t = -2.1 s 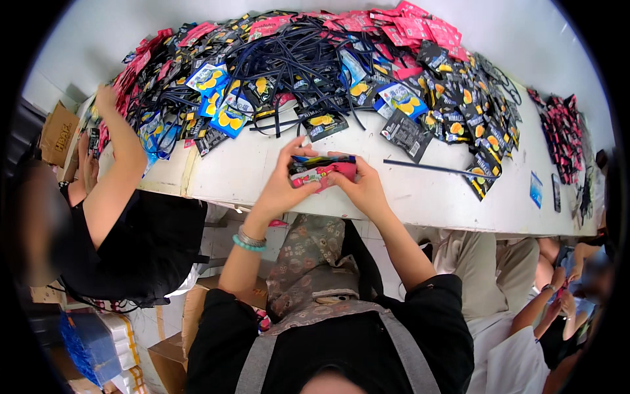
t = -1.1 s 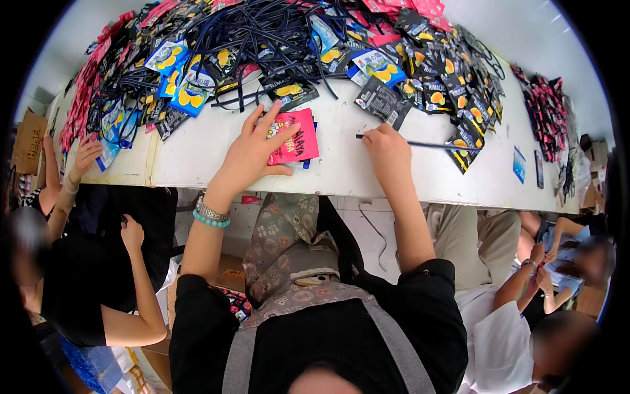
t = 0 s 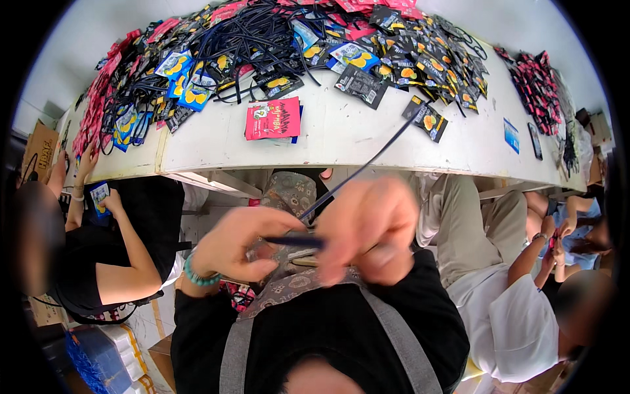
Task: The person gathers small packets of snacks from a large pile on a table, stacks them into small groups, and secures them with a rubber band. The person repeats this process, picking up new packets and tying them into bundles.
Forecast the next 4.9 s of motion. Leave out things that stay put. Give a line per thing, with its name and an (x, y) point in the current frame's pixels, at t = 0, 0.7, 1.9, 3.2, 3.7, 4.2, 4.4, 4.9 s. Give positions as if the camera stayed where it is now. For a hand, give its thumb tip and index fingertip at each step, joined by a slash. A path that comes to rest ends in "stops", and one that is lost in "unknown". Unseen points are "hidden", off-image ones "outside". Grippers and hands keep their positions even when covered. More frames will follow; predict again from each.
navy blue ribbon: (330, 195) (197, 168) (165, 172) (171, 182) (168, 189) (158, 191) (275, 212) (246, 135)
left hand: (273, 242)/(285, 221) (200, 138)/(207, 110) (87, 78)/(106, 72) unknown
right hand: (357, 271)/(359, 251) (237, 180)/(227, 165) (269, 191)/(259, 192) (228, 219)/(222, 222) (232, 220)/(225, 208) (264, 222)/(258, 220) (304, 211)/(298, 201) (265, 145)/(267, 149)

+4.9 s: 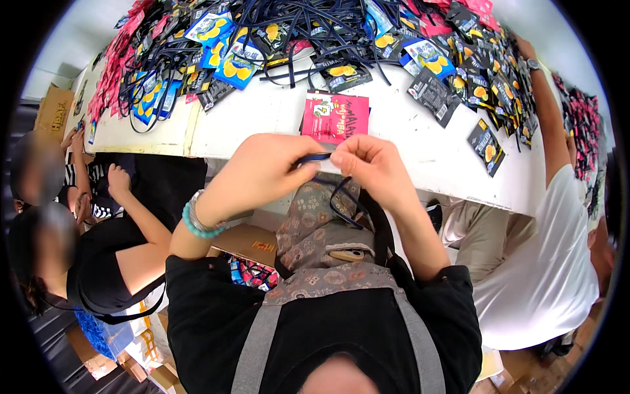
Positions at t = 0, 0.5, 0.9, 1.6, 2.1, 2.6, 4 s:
stack of snack packets with pink top packet: (336, 117) (334, 123) (341, 130) (341, 148) (347, 146) (336, 239) (334, 306)
navy blue ribbon: (323, 158) (333, 127) (334, 144) (348, 187) (350, 189) (363, 214) (330, 284)
left hand: (309, 162)/(314, 146) (324, 121)/(305, 116) (325, 148)/(305, 122) (327, 164)/(314, 127) (332, 161)/(319, 130) (320, 247)/(323, 222) (328, 298)/(331, 291)
right hand: (334, 157)/(334, 160) (342, 130)/(345, 134) (344, 145)/(349, 139) (344, 159)/(348, 155) (347, 160)/(354, 155) (340, 245)/(365, 220) (354, 288)/(353, 283)

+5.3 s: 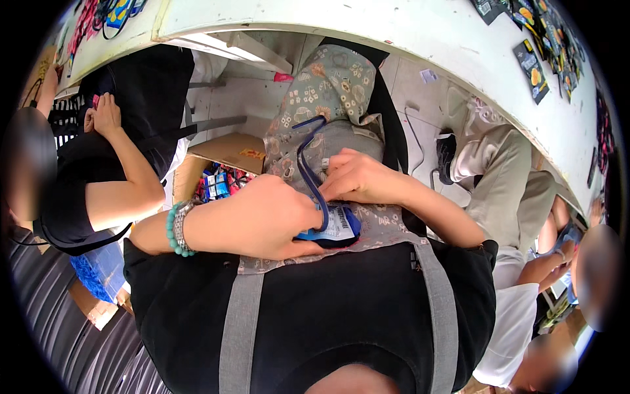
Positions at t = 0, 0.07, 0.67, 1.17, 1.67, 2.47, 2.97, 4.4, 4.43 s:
stack of snack packets with pink top packet: (330, 225) (330, 225) (335, 26) (381, 6) outside outside outside outside outside
navy blue ribbon: (311, 182) (311, 183) (337, 28) (382, 6) outside outside outside outside outside
left hand: (309, 244)/(304, 227) (308, 251)/(303, 229) (281, 10)/(286, 30) outside/(333, 10) outside outside outside outside outside
right hand: (333, 202)/(325, 201) (333, 202)/(325, 202) (372, 31)/(358, 32) (395, 6)/(399, 13) (396, 3)/outside (394, 8)/outside outside outside outside

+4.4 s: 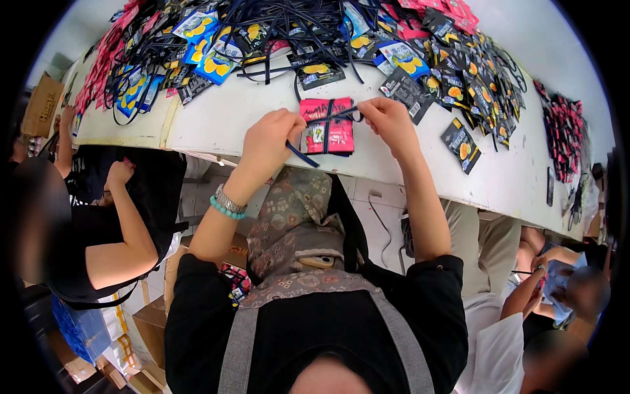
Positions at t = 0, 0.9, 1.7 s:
stack of snack packets with pink top packet: (327, 126) (339, 135) (351, 134)
navy blue ribbon: (328, 118) (339, 127) (353, 134)
left hand: (299, 128)/(300, 124) (310, 147)/(341, 133) (330, 153)/(351, 142)
right hand: (359, 105)/(358, 112) (345, 113)/(343, 111) (353, 112)/(352, 109)

